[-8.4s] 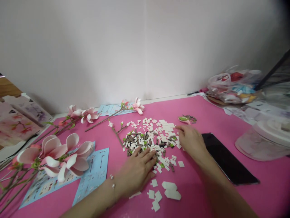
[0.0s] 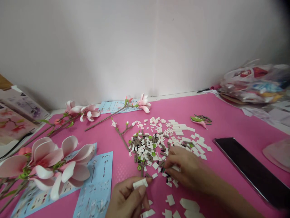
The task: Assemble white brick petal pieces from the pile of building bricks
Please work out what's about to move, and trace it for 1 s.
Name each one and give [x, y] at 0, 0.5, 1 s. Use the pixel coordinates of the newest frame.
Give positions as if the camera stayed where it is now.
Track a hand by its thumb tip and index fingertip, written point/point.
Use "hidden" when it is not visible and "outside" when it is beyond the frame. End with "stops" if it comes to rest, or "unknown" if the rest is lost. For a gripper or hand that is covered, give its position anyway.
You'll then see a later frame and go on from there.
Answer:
left hand: [146, 183]/[151, 182] [145, 179]/[145, 199] [146, 180]/[144, 200]
right hand: [169, 165]/[168, 171] [168, 169]/[166, 175] [158, 176]/[159, 181]

